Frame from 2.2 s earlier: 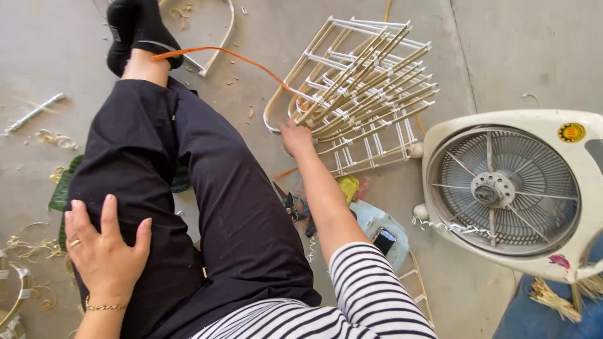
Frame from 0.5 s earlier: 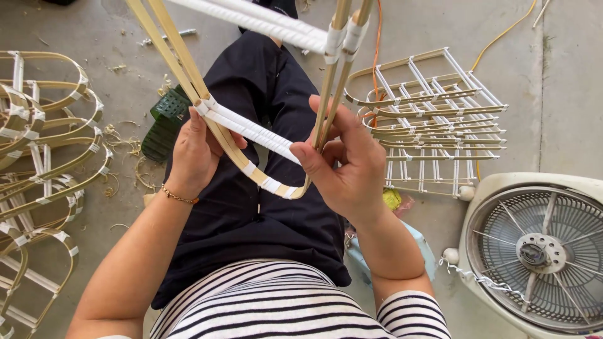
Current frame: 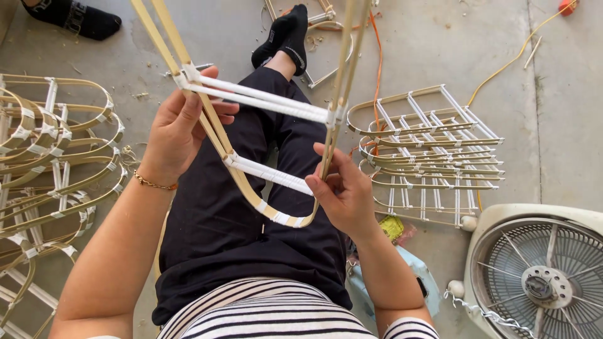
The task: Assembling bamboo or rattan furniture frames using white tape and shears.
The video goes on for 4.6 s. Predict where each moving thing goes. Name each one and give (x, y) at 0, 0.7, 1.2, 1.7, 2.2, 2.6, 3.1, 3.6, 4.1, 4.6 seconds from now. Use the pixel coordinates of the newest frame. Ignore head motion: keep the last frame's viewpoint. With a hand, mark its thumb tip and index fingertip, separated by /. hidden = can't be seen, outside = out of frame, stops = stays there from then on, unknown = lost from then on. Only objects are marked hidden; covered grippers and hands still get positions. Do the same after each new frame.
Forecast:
U-shaped bamboo frame with white rungs: (259, 99) (303, 132) (296, 141) (298, 139) (277, 147) (269, 187) (207, 156) (196, 181) (254, 179) (264, 186)
left hand: (190, 94)/(214, 74) (248, 153)/(250, 142) (244, 166)/(243, 156) (189, 47)/(220, 24) (72, 3)/(128, 21) (336, 132)/(353, 92) (311, 171)/(323, 150) (306, 218)/(304, 209) (285, 214)/(289, 203) (288, 219)/(292, 204)
right hand: (311, 177)/(319, 145) (385, 113)/(378, 93) (378, 120)/(372, 96) (377, 146)/(383, 117) (370, 165)/(376, 121) (342, 104)/(326, 98) (350, 162)/(332, 177) (320, 214)/(323, 229) (311, 209)/(297, 213) (310, 217)/(296, 222)

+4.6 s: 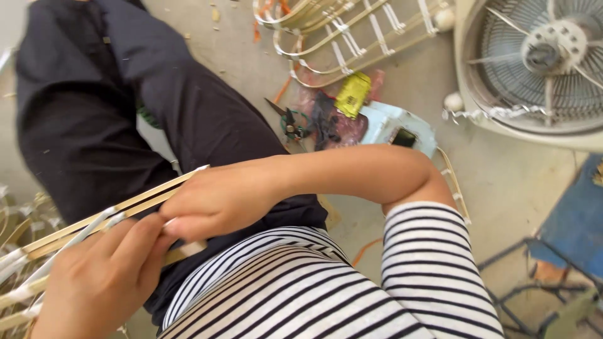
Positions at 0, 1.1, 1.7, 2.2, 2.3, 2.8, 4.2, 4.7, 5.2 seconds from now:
U-shaped bamboo frame with white rungs: (75, 247) (54, 307) (93, 316) (134, 326) (143, 320) (145, 312) (130, 102) outside hidden
red-handled pruning shears: (292, 124) (254, 143) (268, 138) (200, 191) (201, 191) (204, 185) hidden hidden hidden
left hand: (164, 236)/(153, 219) (57, 180)/(65, 176) (130, 185)/(138, 159) (138, 197)/(145, 174) (148, 198)/(156, 177) (156, 197)/(167, 178) (109, 275)/(50, 235) (13, 298)/outside outside
right hand: (171, 232)/(176, 233) (271, 132)/(264, 117) (277, 182)/(266, 156) (238, 228)/(194, 171) (238, 227)/(193, 170) (234, 214)/(200, 178) (188, 133)/(166, 126) (204, 146)/(182, 121) (224, 96)/(213, 90)

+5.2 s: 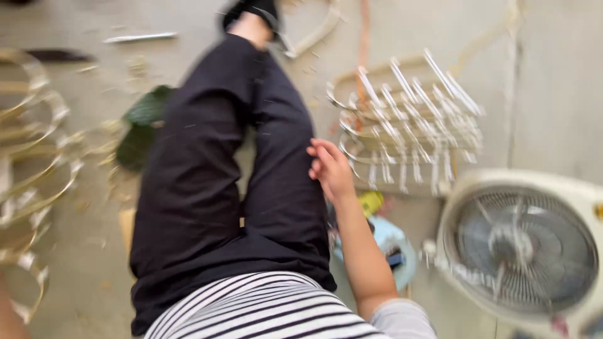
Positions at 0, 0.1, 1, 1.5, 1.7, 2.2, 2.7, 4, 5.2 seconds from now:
U-shaped bamboo frame with white rungs: (396, 85) (396, 85) (403, 40) (284, 74) (243, 107) (245, 110) (345, 156) (269, 145) (249, 192)
left hand: (78, 160)/(55, 136) (128, 146)/(97, 123) (203, 144)/(188, 124) (165, 109)/(218, 104) (163, 124)/(216, 123) (133, 155)/(187, 130) (234, 244)/(232, 195) (176, 170)/(199, 157) (171, 173)/(187, 134)
right hand: (320, 150)/(313, 142) (322, 143)/(318, 137) (384, 107)/(379, 107) (260, 221)/(277, 204) (265, 247)/(297, 193) (292, 192)/(302, 150) (296, 171)/(299, 147) (321, 170)/(315, 132) (305, 219)/(311, 172)

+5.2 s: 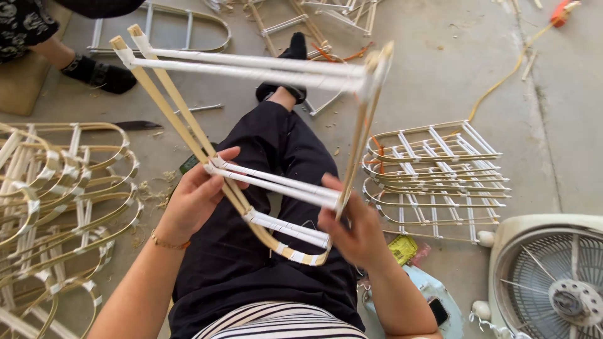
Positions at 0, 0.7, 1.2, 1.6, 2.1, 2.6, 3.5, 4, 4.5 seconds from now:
U-shaped bamboo frame with white rungs: (275, 179) (324, 170) (123, 144) hidden hidden hidden hidden hidden hidden
U-shaped bamboo frame with white rungs: (432, 143) (432, 143) (432, 143) (432, 143) (432, 143) (415, 129) (319, 79) (273, 96) (295, 134)
left hand: (221, 178)/(235, 153) (279, 245)/(282, 209) (167, 204)/(167, 186) unknown
right hand: (323, 219)/(328, 181) (374, 168)/(365, 148) (360, 164)/(367, 139) (338, 171)/(340, 153) (367, 174)/(374, 171) (388, 154)/(383, 158) (294, 210)/(300, 185) (272, 237)/(268, 208) (322, 208)/(318, 189)

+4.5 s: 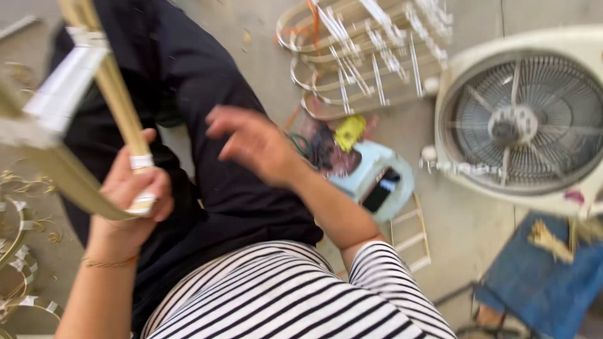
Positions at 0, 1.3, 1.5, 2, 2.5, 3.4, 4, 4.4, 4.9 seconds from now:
U-shaped bamboo frame with white rungs: (61, 99) (70, 74) (11, 96) outside (8, 120) (40, 107) (11, 111) (14, 102) (34, 89)
dark gray cloth: hidden (305, 129) (250, 122) (180, 163) (171, 169) (209, 186) (172, 169) (169, 148) (166, 106)
left hand: (149, 173)/(155, 136) (154, 178)/(165, 149) (151, 183)/(158, 150) (151, 188)/(158, 156) (158, 187)/(162, 175) (151, 187)/(155, 153) (154, 187)/(154, 170) (153, 182)/(158, 165) (156, 187)/(160, 161)
right hand: (230, 150)/(217, 122) (310, 107)/(304, 103) (234, 110)/(245, 100) (165, 174)/(166, 163) (163, 175)/(129, 159) (168, 165)/(162, 158) (144, 163)/(154, 150) (144, 160)/(160, 147) (135, 118)/(160, 105)

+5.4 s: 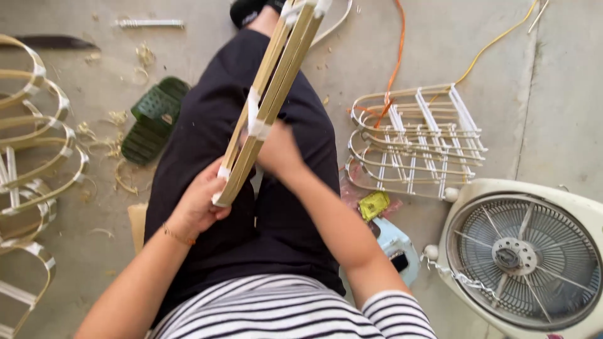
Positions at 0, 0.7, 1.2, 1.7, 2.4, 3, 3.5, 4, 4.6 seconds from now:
U-shaped bamboo frame with white rungs: (270, 94) (254, 93) (247, 90) (264, 97) (282, 107) (234, 97) (241, 98) (235, 102) (230, 104)
dark gray cloth: (264, 119) (267, 113) (253, 166) (253, 157) (249, 156) (246, 155) (269, 104) (247, 160) (243, 172)
left hand: (230, 174)/(241, 157) (233, 184)/(241, 159) (230, 179)/(238, 157) (227, 179)/(240, 156) (234, 187)/(244, 173) (229, 158)/(234, 168) (223, 158)/(234, 169) (224, 167)/(229, 170) (223, 165)/(231, 175)
right hand: (240, 132)/(247, 130) (248, 111)/(270, 115) (241, 139)/(253, 141) (241, 143)/(248, 132) (265, 119)/(261, 116) (243, 143)/(254, 134) (258, 106)/(273, 101) (241, 138)/(248, 134) (241, 141)/(247, 142)

